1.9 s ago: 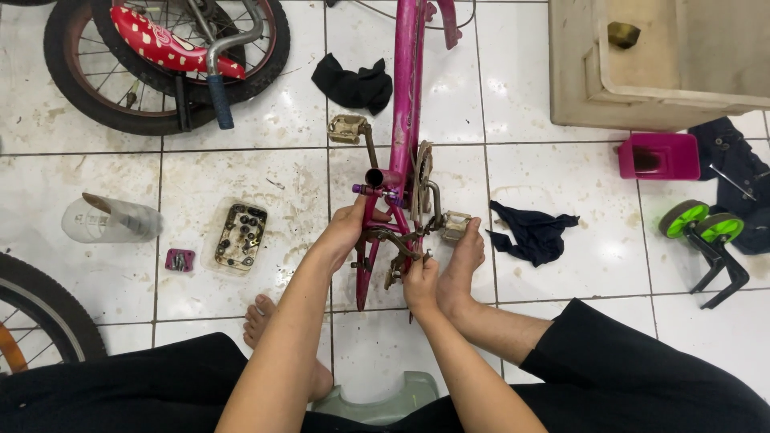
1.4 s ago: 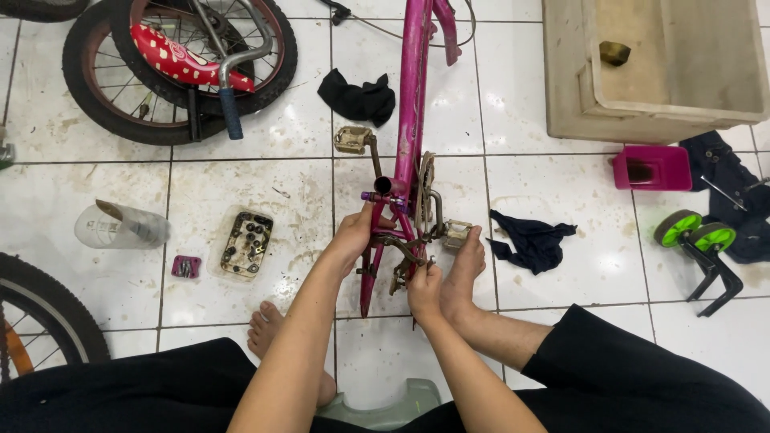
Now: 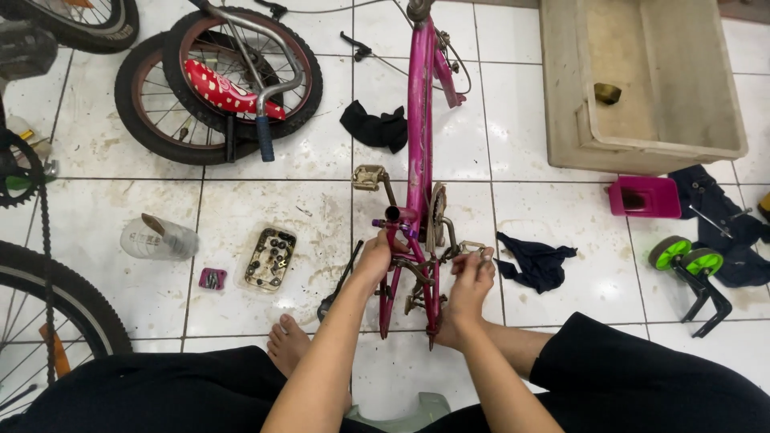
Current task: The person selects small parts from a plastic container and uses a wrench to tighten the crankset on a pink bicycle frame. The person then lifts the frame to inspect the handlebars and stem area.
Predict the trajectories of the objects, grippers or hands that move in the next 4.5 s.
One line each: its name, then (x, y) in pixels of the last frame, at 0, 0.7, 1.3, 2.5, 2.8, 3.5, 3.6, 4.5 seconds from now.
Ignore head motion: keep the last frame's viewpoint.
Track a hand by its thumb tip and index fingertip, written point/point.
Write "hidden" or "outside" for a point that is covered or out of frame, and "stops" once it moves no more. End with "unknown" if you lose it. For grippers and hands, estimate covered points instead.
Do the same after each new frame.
pink bicycle frame: (419, 162) (426, 154) (417, 155) (421, 154) (412, 165) (410, 151) (412, 154) (434, 138)
small silver wrench: (476, 254) (545, 154) (471, 195) hidden hidden hidden hidden hidden
left hand: (382, 232)/(407, 248) (415, 236)/(431, 254) (408, 242)/(424, 248) (414, 238)/(418, 269) (407, 239)/(421, 248) (411, 238)/(432, 251) (414, 240)/(433, 248) (437, 227)/(453, 237)
right hand: (476, 253)/(456, 262) (545, 177)/(533, 172) (488, 194)/(485, 198) (453, 125)/(433, 117) (415, 139)/(431, 99) (396, 124)/(406, 119) (398, 121)/(404, 122) (418, 82)/(424, 82)

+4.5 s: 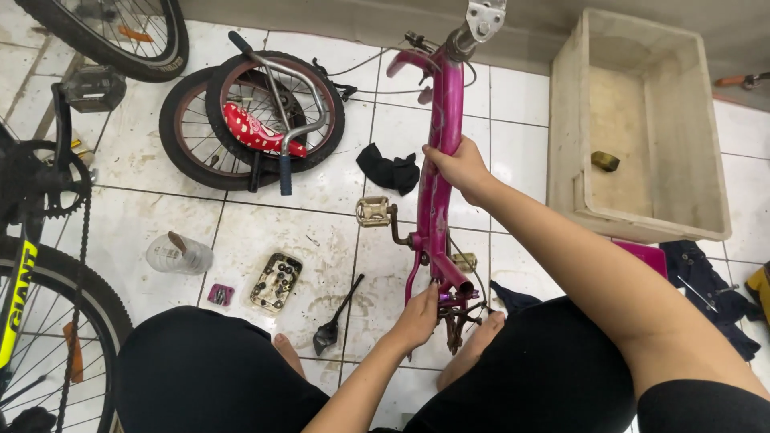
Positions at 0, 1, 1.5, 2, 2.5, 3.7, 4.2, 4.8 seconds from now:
pink bicycle frame: (436, 198) (497, 178) (501, 200) (480, 218) (466, 233) (463, 234) (466, 240) (468, 239)
left hand: (430, 279)/(445, 286) (443, 304)/(432, 299) (410, 282)/(402, 283) (368, 222)/(342, 203) (358, 236)/(351, 227) (350, 235)/(341, 220) (360, 242)/(350, 231) (349, 239)/(344, 226)
right hand: (425, 151)/(431, 150) (485, 109)/(487, 165) (480, 160)/(491, 196) (442, 198)/(460, 224) (434, 217)/(447, 237) (429, 222)/(442, 239) (429, 235)/(442, 247) (428, 234)/(436, 243)

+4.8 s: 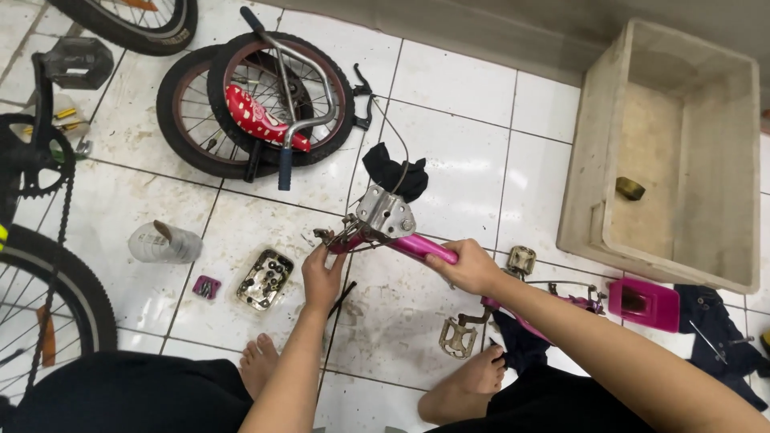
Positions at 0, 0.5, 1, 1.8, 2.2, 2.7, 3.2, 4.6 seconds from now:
pink bicycle frame: (467, 267) (458, 274) (452, 288) (461, 281) (467, 297) (460, 311) (439, 316) (447, 297)
left hand: (342, 249)/(338, 234) (343, 258)/(332, 240) (299, 258)/(313, 244) (396, 269)/(369, 250) (392, 285)/(362, 267) (371, 287)/(361, 271) (371, 305)/(360, 271) (374, 312)/(356, 267)
right hand: (424, 259)/(432, 266) (418, 271)/(430, 277) (408, 294)/(423, 295) (425, 288)/(437, 283) (435, 312)/(438, 287) (440, 325)/(442, 307) (407, 326)/(407, 290) (414, 314)/(416, 293)

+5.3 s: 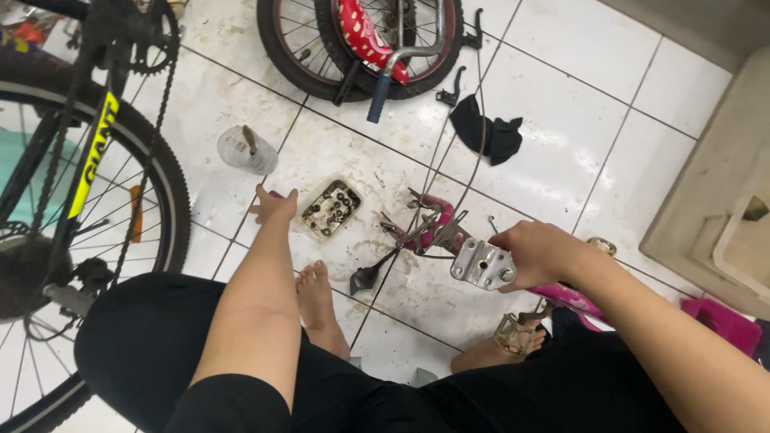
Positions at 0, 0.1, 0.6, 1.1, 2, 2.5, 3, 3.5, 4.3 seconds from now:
pink bicycle frame: (532, 281) (533, 281) (533, 276) (541, 285) (540, 290) stops
small pink parts container: (276, 197) (276, 197) (279, 193) (349, 150) (419, 335) (445, 303) (438, 305) (431, 306) (431, 306)
left hand: (295, 190)/(260, 188) (298, 189)/(264, 186) (287, 195)/(275, 189) (359, 160)/(353, 136) (416, 357)/(426, 330) (444, 317)/(448, 304) (432, 309)/(437, 300) (424, 290)/(425, 284) (426, 291)/(425, 284)
right hand: (501, 291)/(495, 258) (502, 284)/(494, 252) (502, 286)/(493, 256) (506, 290)/(502, 261) (509, 294)/(507, 267) (510, 295)/(502, 262) (516, 297)/(504, 264) stops

